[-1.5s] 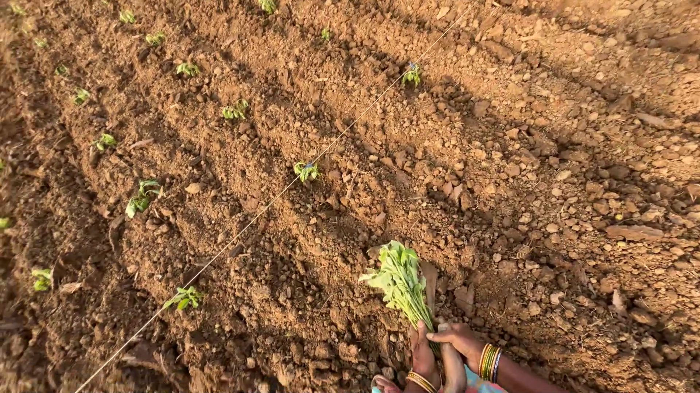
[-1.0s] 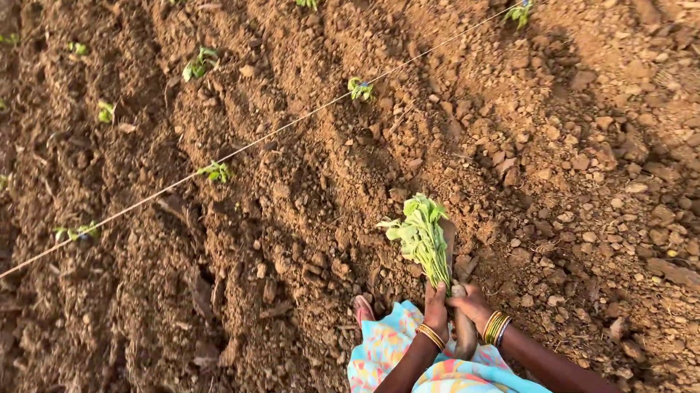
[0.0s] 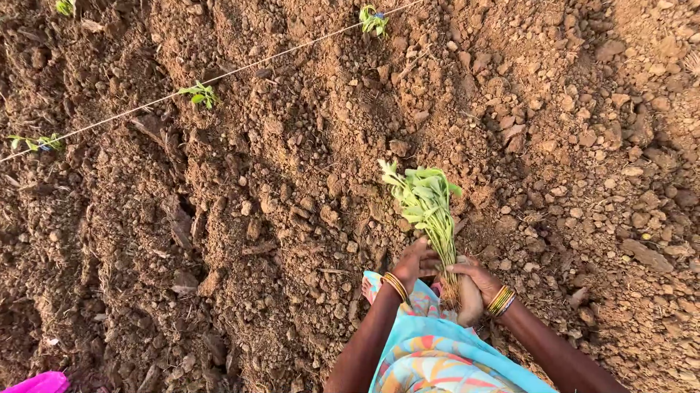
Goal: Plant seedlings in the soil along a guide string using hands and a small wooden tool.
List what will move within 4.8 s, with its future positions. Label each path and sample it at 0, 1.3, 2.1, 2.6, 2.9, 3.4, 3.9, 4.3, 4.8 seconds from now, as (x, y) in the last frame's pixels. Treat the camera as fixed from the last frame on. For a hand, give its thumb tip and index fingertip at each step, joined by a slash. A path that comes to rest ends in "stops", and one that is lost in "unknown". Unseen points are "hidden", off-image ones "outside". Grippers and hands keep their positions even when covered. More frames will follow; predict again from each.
bunch of green seedlings: (431, 213) (441, 216) (498, 230) (503, 252) (496, 256) (482, 267) (486, 262) (531, 288) (560, 301)
small wooden-handled digging tool: (466, 284) (468, 286) (510, 303) (503, 326) (491, 337) (486, 343) (500, 347) (552, 376) (576, 381)
left hand: (424, 240)/(432, 242) (441, 258)/(439, 250) (391, 273)/(393, 270) (361, 294)/(359, 301) (358, 309)/(357, 306) (366, 319)/(367, 317) (409, 358)/(420, 347) outside outside
right hand: (448, 269)/(442, 265) (452, 274)/(445, 272) (496, 285)/(488, 278) (494, 305)/(487, 296) (483, 314)/(475, 304) (477, 321)/(469, 311) (487, 326)/(478, 316) (536, 351)/(524, 343) (562, 358)/(551, 346)

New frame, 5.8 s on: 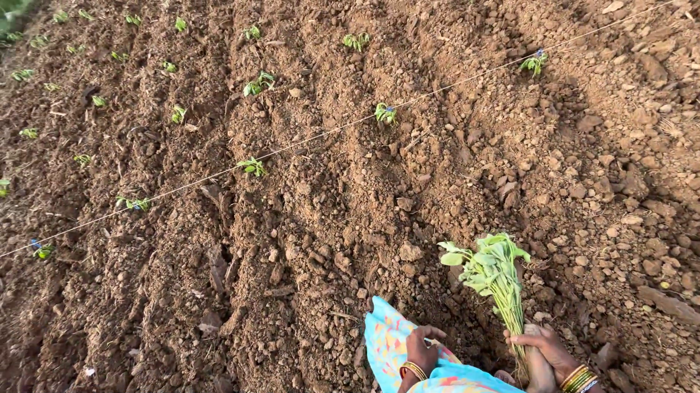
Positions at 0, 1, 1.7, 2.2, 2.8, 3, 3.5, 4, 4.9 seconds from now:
bunch of green seedlings: (499, 278) (471, 275) (459, 290) (463, 288) (471, 282) (472, 283) (465, 287) (451, 295) (450, 293)
small wooden-handled digging tool: (536, 354) (521, 351) (510, 345) (515, 346) (527, 347) (527, 346) (518, 346) (539, 332) (532, 337)
left hand: (433, 344)/(440, 336) (502, 334)/(503, 332) (492, 320)/(497, 324) (493, 321)/(499, 320) (497, 318)/(505, 319) (496, 317)/(501, 317) (493, 321)/(497, 320) (482, 318)/(488, 318) (483, 320)/(485, 319)
right hand: (514, 338)/(507, 332) (504, 340)/(498, 331) (492, 336)/(487, 333) (501, 336)/(493, 321) (512, 328)/(496, 316) (516, 325)/(498, 317) (509, 328)/(497, 327) (534, 320)/(515, 309) (529, 323)/(509, 315)

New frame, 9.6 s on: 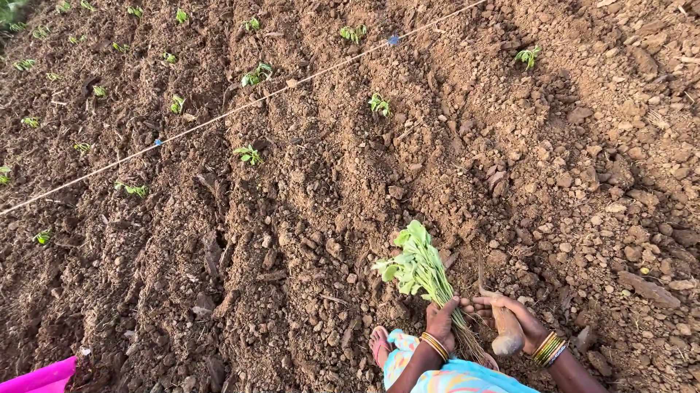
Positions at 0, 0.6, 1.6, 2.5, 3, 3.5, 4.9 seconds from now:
bunch of green seedlings: (423, 269) (424, 271) (416, 278) (415, 278) (412, 279) (392, 279) (269, 273)
small wooden-handled digging tool: (501, 311) (503, 313) (499, 314) (495, 312) (492, 311) (471, 306) (427, 295)
left hand: (457, 297)/(458, 295) (456, 299)/(458, 298) (450, 300)/(450, 300) (448, 300)/(449, 300) (445, 301)/(445, 300) (425, 297)/(425, 296) (290, 272)/(292, 273)
right hand: (496, 298)/(481, 293) (498, 301)/(479, 301) (493, 301)/(477, 299) (488, 298)/(471, 302) (487, 299)/(474, 298) (467, 295)/(456, 300) (423, 284)/(420, 291)

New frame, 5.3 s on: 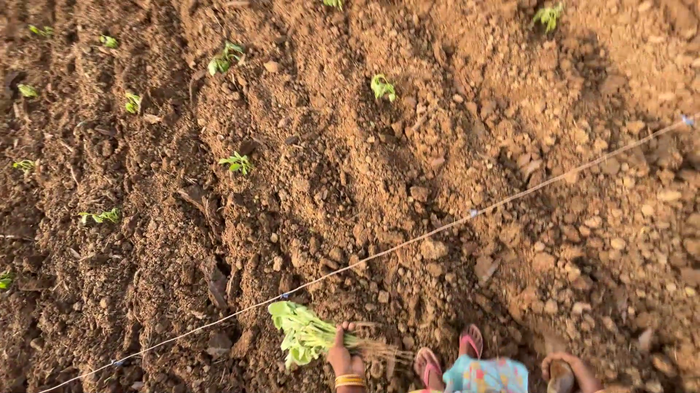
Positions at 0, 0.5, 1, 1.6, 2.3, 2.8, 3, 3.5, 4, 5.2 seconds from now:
bunch of green seedlings: (311, 334) (308, 312) (308, 341) (289, 377) (255, 378) (231, 371) (240, 366) (301, 311) (326, 266) (318, 287)
small wooden-handled digging tool: (559, 369) (563, 338) (554, 330) (541, 321) (484, 339) (425, 366) (417, 361) (407, 325) (413, 326) (425, 320)
left hand: (337, 326)/(340, 323) (337, 303)/(341, 303) (339, 330)/(344, 327) (322, 363)/(323, 362) (283, 371)/(284, 369) (258, 372)/(259, 371) (272, 365)/(272, 366) (330, 321)/(329, 321) (348, 283)/(347, 279) (334, 313)/(334, 310)
right hand: (559, 351)/(548, 357) (562, 324)/(552, 326) (551, 314)/(540, 319) (542, 308)/(533, 313) (485, 328)/(477, 331) (432, 360)/(425, 365) (418, 355)/(416, 363) (404, 335)/(410, 319) (417, 341)/(415, 325) (431, 330)/(432, 316)

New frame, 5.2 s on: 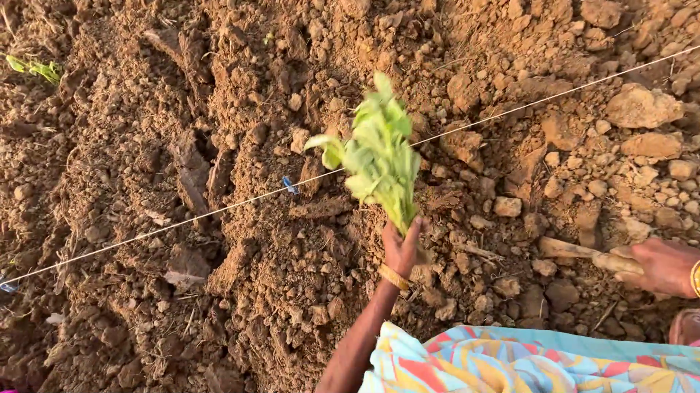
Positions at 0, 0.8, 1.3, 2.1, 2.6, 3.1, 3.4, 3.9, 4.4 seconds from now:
bunch of green seedlings: (383, 164) (301, 291) (303, 294) (306, 297) (295, 303) stops
small wooden-handled digging tool: (596, 257) (613, 256) (621, 256) (536, 251) (544, 252) (538, 253) (543, 254) (552, 261) (548, 257)
oblong soil-covered piece of bark: (320, 207) (320, 207) (320, 207) (320, 207) (320, 207) (320, 207) (328, 214) (335, 219) hidden
left hand: (417, 218)/(415, 213) (352, 275)/(349, 276) (357, 274)/(355, 274) (363, 289)/(351, 289) (360, 311)/(340, 315) (328, 235)/(316, 216) (316, 227)/(308, 206) (333, 234)/(323, 224) (421, 231)/(411, 233)
right hand: (619, 277)/(612, 250) (645, 284)/(639, 253) (676, 262)/(651, 231) (562, 266)/(547, 238) (578, 260)/(572, 229) (575, 265)/(570, 232) (578, 264)/(584, 233) (597, 275)/(602, 246) (590, 270)/(595, 244)

